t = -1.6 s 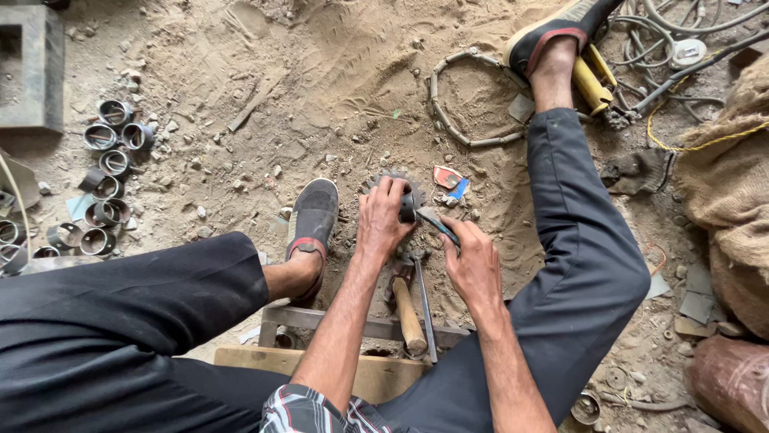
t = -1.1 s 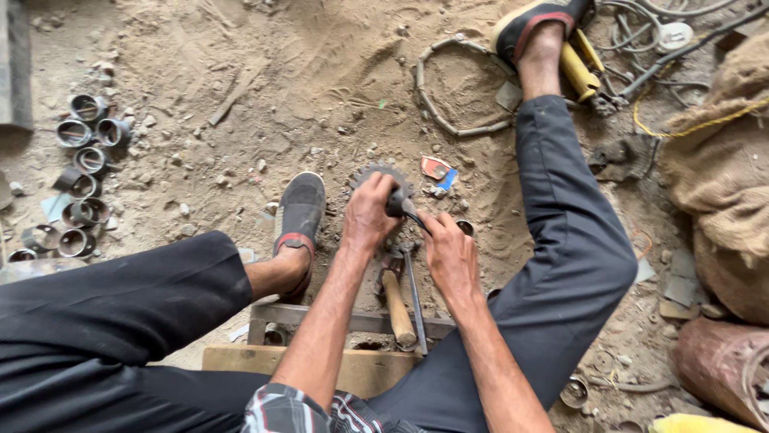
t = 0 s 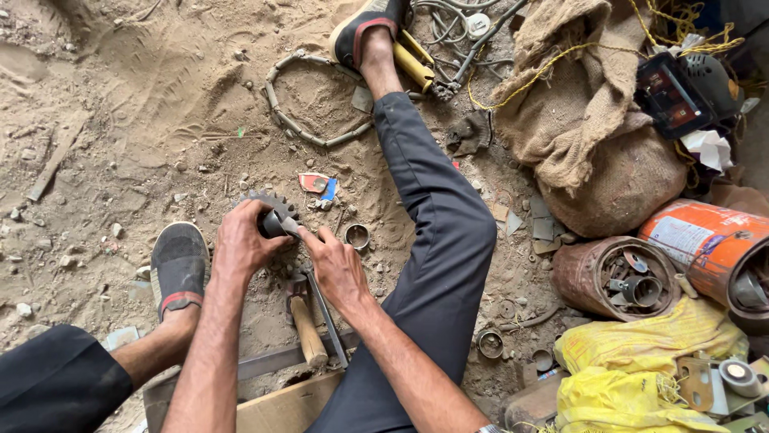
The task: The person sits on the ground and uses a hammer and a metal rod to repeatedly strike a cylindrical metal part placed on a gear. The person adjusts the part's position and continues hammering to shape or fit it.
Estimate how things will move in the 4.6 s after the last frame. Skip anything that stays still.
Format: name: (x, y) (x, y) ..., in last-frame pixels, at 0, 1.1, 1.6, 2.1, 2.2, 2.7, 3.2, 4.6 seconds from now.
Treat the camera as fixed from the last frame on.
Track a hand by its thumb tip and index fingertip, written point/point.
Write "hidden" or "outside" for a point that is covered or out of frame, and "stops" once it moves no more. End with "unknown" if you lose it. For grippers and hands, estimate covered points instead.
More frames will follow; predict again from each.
cylindrical metal ring: (270, 224) (286, 226) (287, 226) (284, 224) (285, 226) (284, 225) stops
left hand: (285, 238)/(271, 211) (295, 249)/(285, 215) (295, 249)/(288, 213) (300, 243)/(288, 211) (297, 246)/(285, 211) (297, 248)/(288, 211) (298, 249)/(283, 214) (286, 240)/(268, 212)
right hand: (322, 246)/(304, 224) (335, 254)/(316, 231) (335, 259)/(317, 235) (335, 256)/(313, 229) (339, 257)/(311, 231) (334, 256)/(309, 230) (329, 252)/(308, 231) (332, 255)/(303, 225)

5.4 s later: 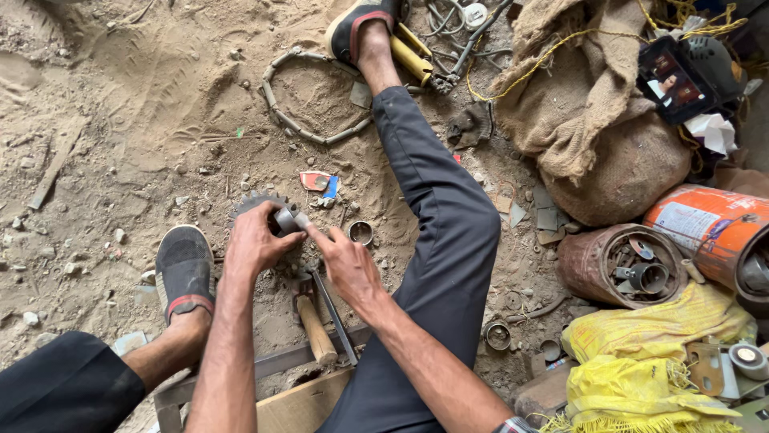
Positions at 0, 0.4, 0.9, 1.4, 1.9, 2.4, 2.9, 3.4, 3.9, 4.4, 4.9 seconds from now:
flat metal file with blue handle: (310, 229) (310, 230) (307, 225) (309, 239) (309, 236) (311, 243) (309, 245) (308, 239) (304, 238) stops
left hand: (299, 236)/(282, 210) (298, 240)/(279, 208) (296, 237)/(270, 207) (295, 253)/(278, 222) (298, 248)/(279, 223) (292, 259)/(278, 224) (294, 261)/(279, 222) (295, 253)/(281, 224) (296, 254)/(277, 223) (299, 252)/(280, 227) (298, 245)/(284, 227)
right hand: (331, 244)/(311, 220) (330, 247)/(309, 223) (330, 243)/(308, 218) (337, 251)/(307, 229) (337, 254)/(304, 226) (333, 251)/(311, 236) (337, 261)/(311, 238) (341, 261)/(309, 229) (325, 248)/(299, 231) (334, 253)/(309, 228) (335, 253)/(303, 225)

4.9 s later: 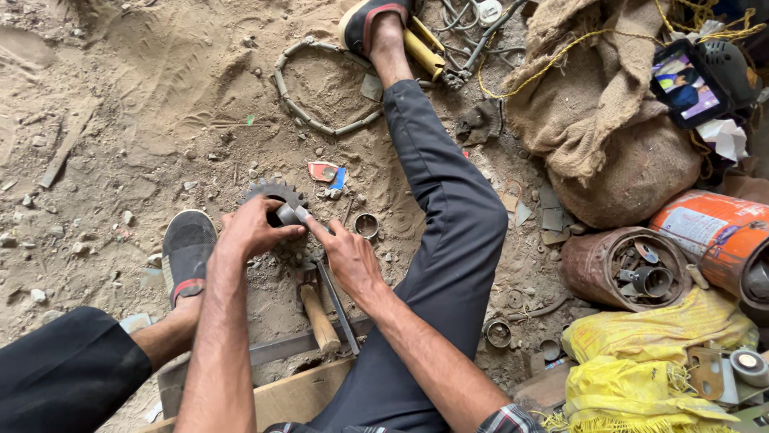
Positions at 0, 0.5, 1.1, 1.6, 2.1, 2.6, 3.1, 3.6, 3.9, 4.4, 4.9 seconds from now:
cylindrical metal ring: (285, 215) (286, 214) (285, 211) (285, 211) (284, 212) (285, 212) (288, 192) (284, 173) (284, 173) (277, 179) (274, 210)
flat metal file with blue handle: (310, 223) (311, 223) (310, 221) (314, 224) (313, 225) (315, 226) (333, 213) (329, 213) (328, 212) (323, 211) (310, 217)
left hand: (303, 233)/(290, 215) (301, 231)/(281, 202) (297, 227)/(281, 201) (302, 231)/(280, 202) (301, 230)/(280, 202) (303, 231)/(279, 204) (300, 208)/(281, 171) (303, 185)/(268, 151) (301, 186)/(269, 152) (291, 189)/(267, 161) (278, 226)/(278, 195)
right hand: (340, 242)/(309, 213) (339, 242)/(311, 214) (335, 238)/(310, 212) (325, 241)/(309, 212) (326, 242)/(310, 214) (326, 240)/(315, 214) (332, 222)/(329, 201) (333, 223)/(330, 203) (332, 223)/(328, 202) (328, 223)/(323, 202) (314, 226)/(310, 210)

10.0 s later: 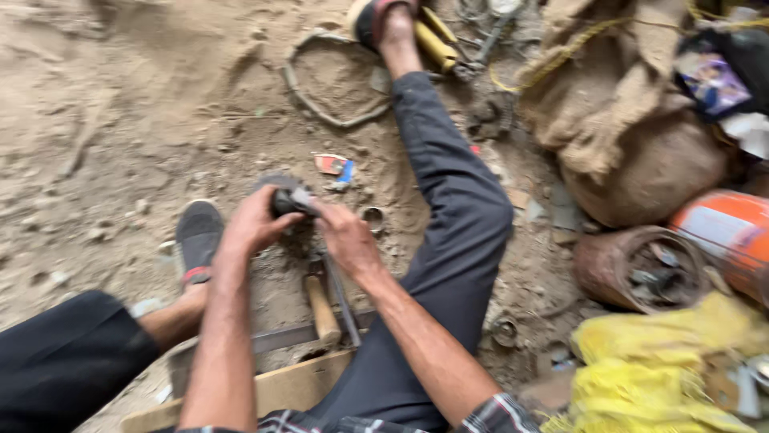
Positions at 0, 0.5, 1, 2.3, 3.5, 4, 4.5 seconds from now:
flat metal file with blue handle: (311, 207) (352, 188) (341, 194) (314, 218) (308, 212) stops
left hand: (303, 219)/(288, 190) (299, 210)/(287, 184) (305, 211)/(283, 185) (275, 211)/(277, 198) (300, 220)/(287, 193) stops
right hand: (322, 219)/(317, 196) (355, 198)/(357, 177) (342, 201)/(342, 182) (322, 228)/(315, 211) (332, 230)/(313, 208) (333, 230)/(312, 205) (325, 228)/(311, 207)

